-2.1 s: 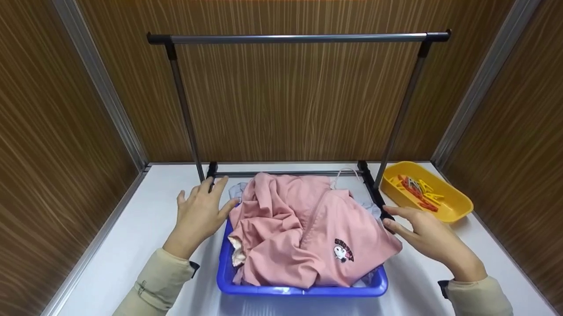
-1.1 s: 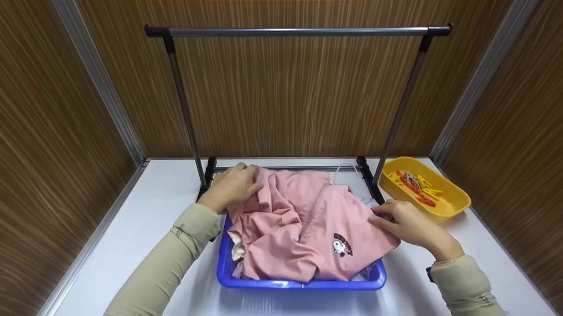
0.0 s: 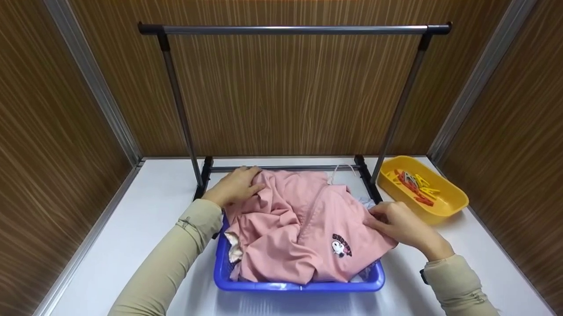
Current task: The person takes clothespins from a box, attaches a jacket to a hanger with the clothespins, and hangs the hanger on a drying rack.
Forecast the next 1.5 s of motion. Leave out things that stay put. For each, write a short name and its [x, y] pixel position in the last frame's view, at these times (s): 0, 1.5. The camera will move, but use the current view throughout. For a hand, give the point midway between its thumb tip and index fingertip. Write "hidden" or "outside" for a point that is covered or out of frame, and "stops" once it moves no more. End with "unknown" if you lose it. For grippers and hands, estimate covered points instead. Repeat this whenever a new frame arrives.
left hand: [269, 175] [257, 165]

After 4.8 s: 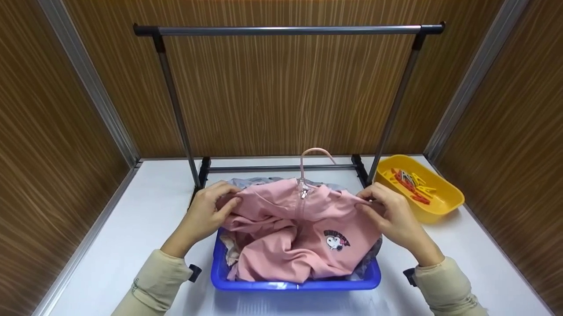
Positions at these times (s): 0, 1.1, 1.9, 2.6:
right hand: [362, 202] [384, 190] [422, 174] [423, 192]

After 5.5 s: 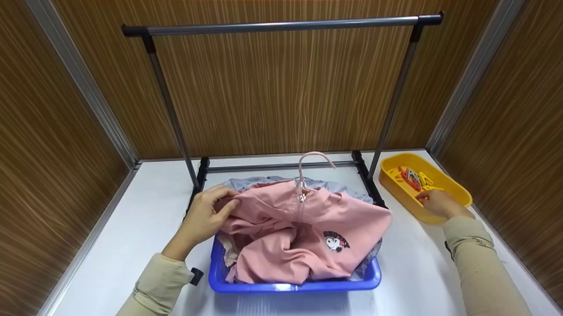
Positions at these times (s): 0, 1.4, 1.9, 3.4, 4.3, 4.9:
red clothespin: [423, 198] [425, 199] [425, 197] [430, 172] [403, 171] [388, 176]
right hand: [424, 200] [426, 202] [427, 196] [422, 165] [409, 167] [399, 171]

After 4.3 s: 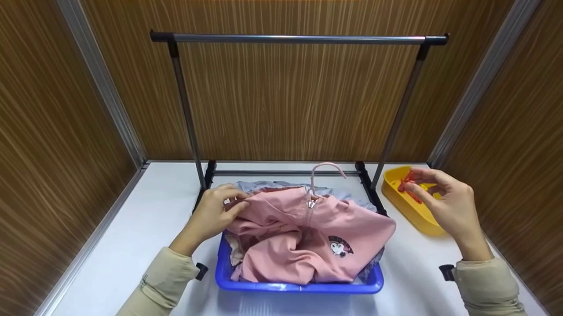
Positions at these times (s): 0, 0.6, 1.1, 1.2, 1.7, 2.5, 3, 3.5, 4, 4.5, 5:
red clothespin: [407, 182] [393, 185] [381, 187] [377, 188] [363, 189] [332, 200] [299, 201] [277, 195] [271, 192] stops
right hand: [413, 179] [403, 181] [390, 185] [387, 186] [375, 187] [343, 200] [306, 201] [282, 198] [281, 197] [281, 198] [276, 195]

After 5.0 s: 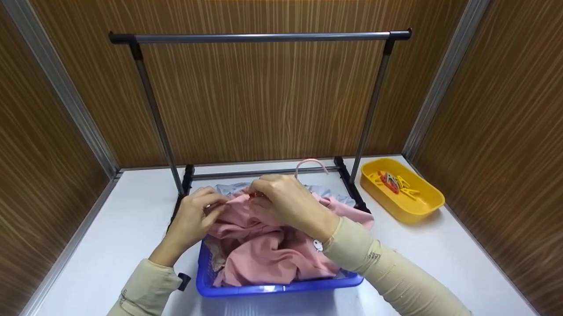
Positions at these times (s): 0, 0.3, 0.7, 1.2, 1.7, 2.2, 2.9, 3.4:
right hand: [255, 195] [251, 190] [250, 189] [248, 187] [249, 191] [261, 194] [288, 186] unknown

